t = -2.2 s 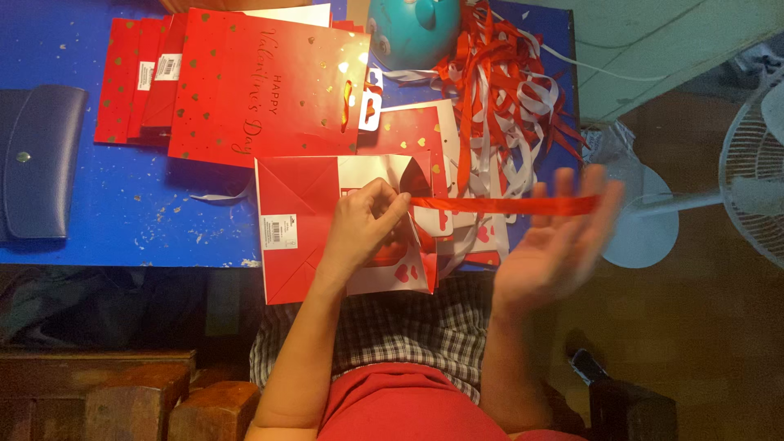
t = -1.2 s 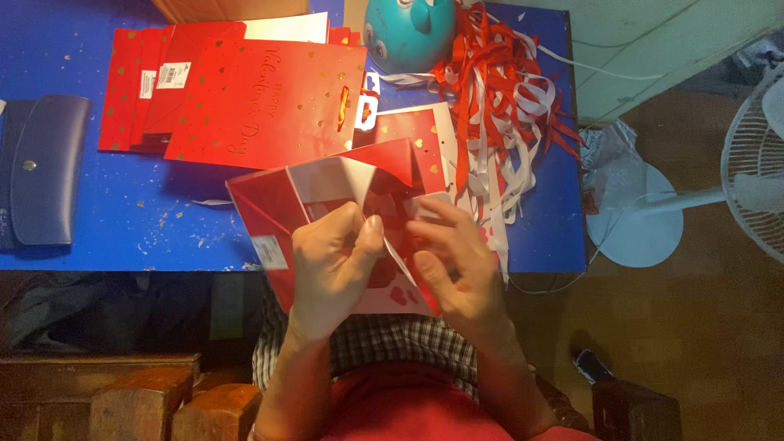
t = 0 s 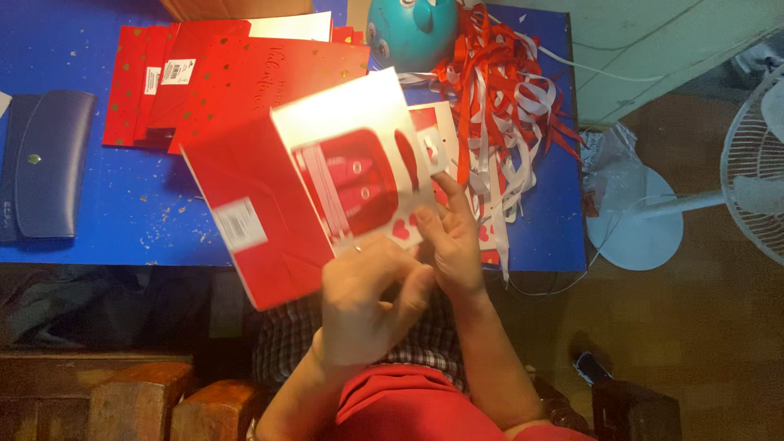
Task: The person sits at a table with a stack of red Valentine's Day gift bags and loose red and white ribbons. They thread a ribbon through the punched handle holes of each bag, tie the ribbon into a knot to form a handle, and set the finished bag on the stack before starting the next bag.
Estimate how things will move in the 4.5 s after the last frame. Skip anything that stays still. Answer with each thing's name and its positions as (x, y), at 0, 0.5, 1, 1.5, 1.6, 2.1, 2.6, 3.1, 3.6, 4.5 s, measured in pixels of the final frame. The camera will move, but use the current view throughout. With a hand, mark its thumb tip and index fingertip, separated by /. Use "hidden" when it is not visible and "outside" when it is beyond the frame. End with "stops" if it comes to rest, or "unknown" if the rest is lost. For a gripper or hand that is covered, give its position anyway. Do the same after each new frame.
red and white gift bag with truck picture: (312, 186) (278, 78) stops
red Valentine's gift bag with gold hearts: (420, 123) (420, 123) (420, 123) (420, 123) (420, 123) (343, 202) stops
red ribbon: (405, 157) (353, 77) stops
red ribbon: hidden hidden (458, 157) (455, 154) (456, 154) (458, 158) (448, 172) (435, 192) stops
left hand: (429, 268)/(417, 276) (433, 223)/(428, 216) (442, 229)/(410, 173) (438, 233)/(410, 172) (444, 227)/(412, 167) (401, 222)/(395, 198) (391, 207)/(386, 219) (393, 226)/(391, 230) (395, 227)/(392, 233) (392, 225)/(395, 220)
right hand: (419, 210)/(431, 165) (498, 197)/(491, 182) (473, 192)/(473, 177) (447, 204)/(449, 182) (444, 206)/(448, 185) (447, 202)/(453, 196) (424, 216)/(428, 214) (405, 234)/(407, 226) (406, 234)/(407, 223) (412, 234)/(413, 225)

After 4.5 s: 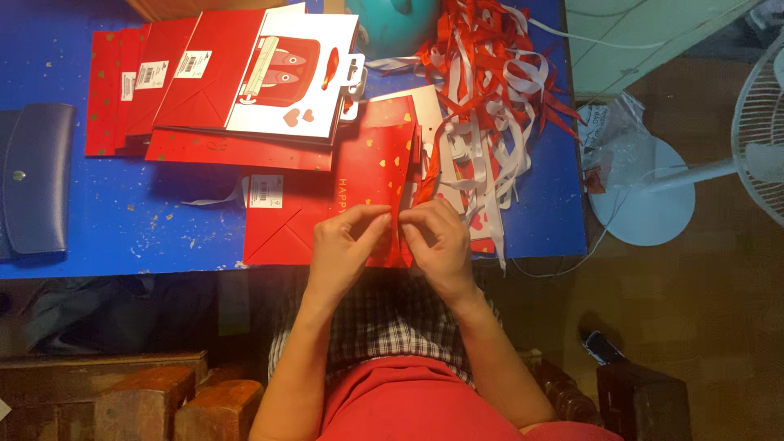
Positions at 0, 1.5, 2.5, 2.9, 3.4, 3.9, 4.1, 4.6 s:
red Valentine's gift bag with gold hearts: (331, 200) (331, 200) (331, 200) (331, 200) (333, 199) (332, 215) stops
red ribbon: (426, 187) (444, 181) (365, 215) (349, 256) (287, 290) (389, 245) (390, 247) (387, 241)
left hand: (385, 218)/(389, 212) (395, 243)/(392, 215) (373, 224)/(377, 218) (279, 264)/(277, 257) (158, 310)/(165, 284) (392, 201)/(393, 200) (396, 203)/(393, 205) (395, 195)/(389, 200)
right hand: (407, 225)/(407, 217) (413, 229)/(415, 218) (403, 224)/(408, 212) (406, 217)/(409, 211) (408, 218)/(410, 210) (412, 229)/(423, 226) (410, 203)/(414, 196) (409, 201)/(416, 193)

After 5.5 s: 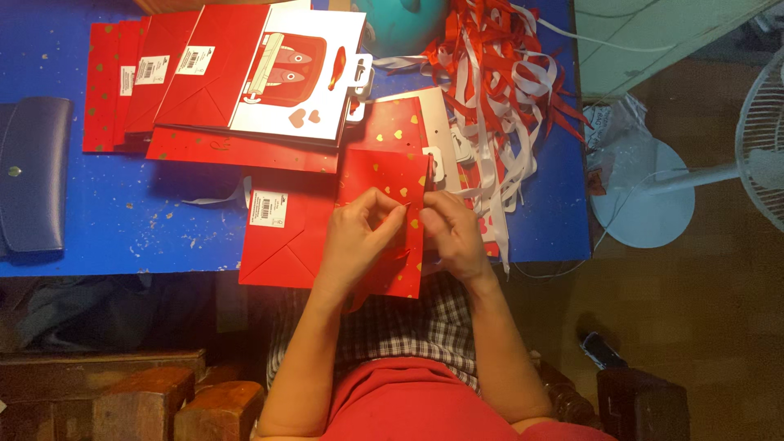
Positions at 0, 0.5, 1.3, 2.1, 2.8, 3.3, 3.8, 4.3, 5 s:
red Valentine's gift bag with gold hearts: (333, 222) (333, 222) (333, 225) (334, 225) (333, 224) (335, 223) (333, 223) (328, 247) (335, 243)
red ribbon: (394, 252) (394, 239) (400, 238) (421, 204) (404, 223) (446, 192) (409, 203) (398, 211) (381, 225)
left hand: (402, 209)/(395, 212) (417, 206)/(395, 204) (413, 205)/(400, 205) (412, 206)/(401, 206) (410, 204)/(401, 203) (413, 203)/(402, 213) (392, 196)/(384, 201) (390, 223)/(374, 227) (367, 218)/(358, 226)
right hand: (423, 213)/(421, 204) (421, 210)/(421, 205) (415, 207)/(418, 196) (433, 200)/(438, 190) (417, 203)/(419, 199) (477, 188)/(476, 183) (439, 208)/(424, 170) (410, 217)/(391, 195) (475, 235)/(452, 209)

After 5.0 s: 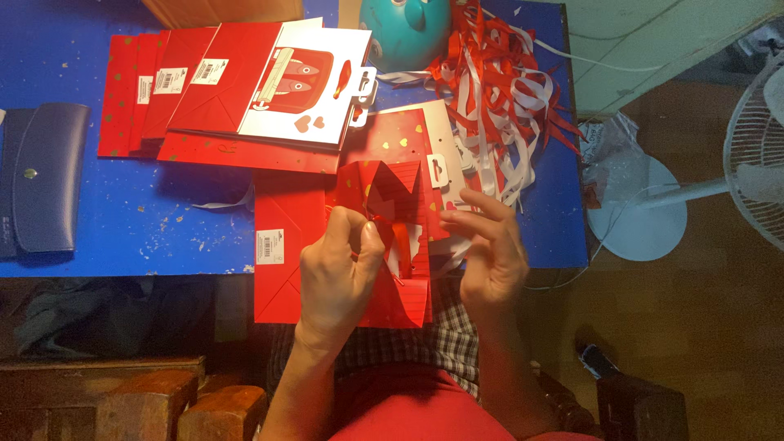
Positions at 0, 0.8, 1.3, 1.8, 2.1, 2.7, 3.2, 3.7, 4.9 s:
red Valentine's gift bag with gold hearts: (341, 247) (376, 244) (367, 166) (356, 212) stops
red ribbon: (386, 230) (452, 229) hidden hidden hidden hidden hidden hidden hidden
red ribbon: hidden hidden hidden hidden hidden (503, 126) (493, 129) (443, 169) (457, 181)
left hand: (372, 224)/(363, 231) (311, 214)/(299, 217) (381, 266)/(365, 266) (443, 233)/(407, 205) (434, 237)/(413, 221) (414, 213)/(401, 222) (413, 215)/(398, 222) (412, 220)/(393, 224) (404, 234)/(400, 226)
right hand: (476, 242)/(455, 216) (440, 223)/(439, 204) (449, 193)/(447, 174) (452, 209)/(451, 235) (448, 207)/(447, 228) (496, 151)/(500, 140) (498, 151)/(502, 146) (422, 215)/(420, 203) (424, 224)/(425, 220)

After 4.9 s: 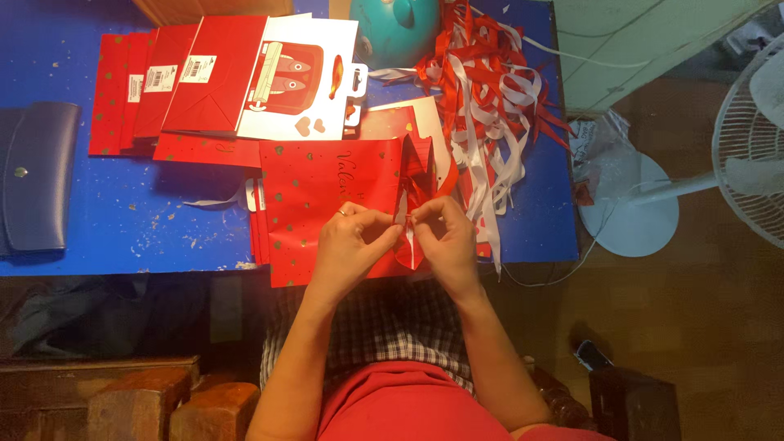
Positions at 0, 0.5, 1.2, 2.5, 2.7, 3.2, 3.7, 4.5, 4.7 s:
red Valentine's gift bag with gold hearts: (343, 211) (342, 209) (340, 215) (341, 215) (342, 217) (339, 215) (347, 218) (336, 236) (335, 236)
red ribbon: (450, 178) (451, 184) (439, 198) (367, 247) (350, 237) (235, 244) (403, 257) (393, 272) (391, 245)
left hand: (397, 231)/(393, 223) (388, 234)/(389, 217) (388, 242)/(387, 232) (327, 229)/(340, 221) (362, 241)/(377, 239) (142, 219)/(149, 204) (398, 209)/(395, 195) (401, 220)/(392, 220) (408, 225)/(388, 221)
right hand: (417, 221)/(418, 217) (412, 220)/(417, 220) (404, 239)/(405, 234) (420, 263)/(421, 250) (421, 267)/(422, 254) (421, 264)/(424, 237) (428, 239)/(438, 201) (421, 231)/(413, 210) (413, 225)/(410, 213)

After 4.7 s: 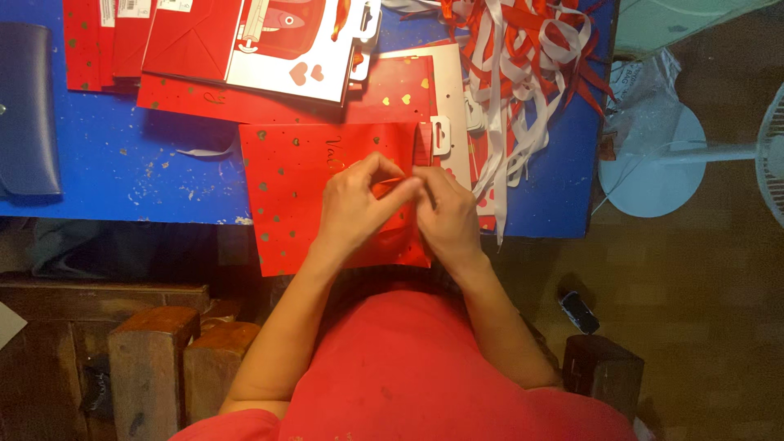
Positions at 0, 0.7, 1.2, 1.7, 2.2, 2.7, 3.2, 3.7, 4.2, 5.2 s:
red Valentine's gift bag with gold hearts: (337, 196) (335, 197) (335, 195) (337, 193) (370, 212) (329, 172) (204, 1) stops
red Valentine's gift bag with gold hearts: (390, 92) (390, 92) (390, 92) (390, 92) (390, 92) (390, 92) (390, 92) (390, 92) (339, 159) (341, 165)
large red Happy Valentine's Day gift bag: (233, 104) (233, 104) (233, 104) (233, 104) (233, 104) (233, 104) (233, 104) (209, 80) (227, 83) (227, 83)
red ribbon: (394, 202) (423, 189) (442, 163) (421, 156) (380, 197) hidden hidden hidden hidden hidden
left hand: (413, 185)/(393, 177) (409, 179)/(394, 176) (404, 178)/(391, 178) (402, 168)/(389, 179) (377, 200)/(365, 219) (380, 172)/(361, 195) (373, 152)/(358, 139) (326, 89)/(323, 74) (442, 156)/(417, 110) (412, 186)/(419, 176)
right hand: (419, 183)/(417, 170) (424, 177)/(426, 168) (456, 161)/(456, 157) (430, 185)/(418, 187) (385, 245)/(381, 242) (419, 255)/(439, 164) (406, 70)/(426, 19) (327, 57)/(323, 18) (459, 148)/(458, 114) (456, 174)/(441, 158)

